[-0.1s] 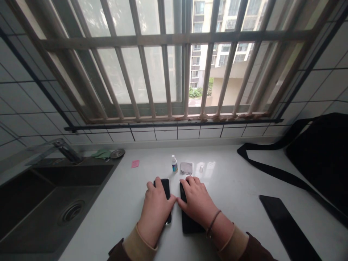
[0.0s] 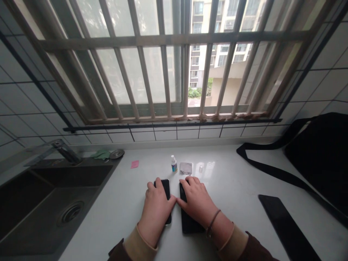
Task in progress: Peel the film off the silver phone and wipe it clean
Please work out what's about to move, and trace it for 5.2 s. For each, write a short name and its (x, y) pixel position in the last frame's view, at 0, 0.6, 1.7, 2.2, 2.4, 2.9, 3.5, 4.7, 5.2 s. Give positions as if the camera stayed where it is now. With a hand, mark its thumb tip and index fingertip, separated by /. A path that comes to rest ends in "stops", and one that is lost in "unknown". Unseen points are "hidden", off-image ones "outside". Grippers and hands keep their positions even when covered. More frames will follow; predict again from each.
small spray bottle with blue label: (174, 165) (174, 165) (173, 165) (175, 183) (176, 184) (175, 184) (171, 173) (161, 167) (161, 167)
small clear bottle cap: (201, 168) hidden (185, 172) (182, 177) (180, 180) (177, 180) (175, 167) (160, 161) (160, 161)
left hand: (168, 195)/(159, 180) (167, 194)/(159, 179) (179, 165)/(178, 166) (180, 180)/(176, 183) (181, 182)/(176, 183) (181, 180)/(177, 183) (176, 177)/(174, 177) (167, 175)/(158, 159) (160, 179)/(150, 175)
right hand: (178, 198)/(180, 184) (196, 173)/(194, 166) (187, 173)/(188, 171) (183, 178)/(185, 174) (181, 182)/(183, 179) (179, 183)/(181, 180) (183, 181)/(184, 168) (183, 184)/(179, 179) (181, 187)/(181, 177)

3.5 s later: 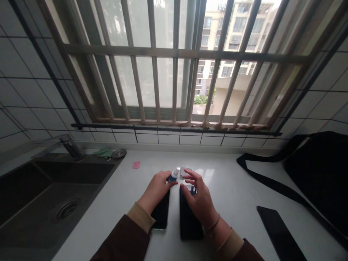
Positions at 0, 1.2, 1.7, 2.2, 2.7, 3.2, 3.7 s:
silver phone with black screen: (162, 208) (162, 208) (162, 208) (161, 204) (160, 196) (174, 196) (183, 204)
small spray bottle with blue label: (173, 176) (163, 170) stops
small clear bottle cap: (177, 171) (163, 164) stops
left hand: (177, 181)/(175, 181) (168, 178)/(160, 162) (161, 182)/(151, 177) (170, 198)/(163, 187) (168, 182)/(164, 180) (182, 194)/(177, 174) (177, 184)/(178, 198)
right hand: (184, 185)/(186, 172) (183, 188)/(180, 183) (181, 192)/(182, 181) (179, 200)/(179, 187) (179, 195)/(180, 183) (184, 182)/(180, 191) (188, 179)/(188, 193)

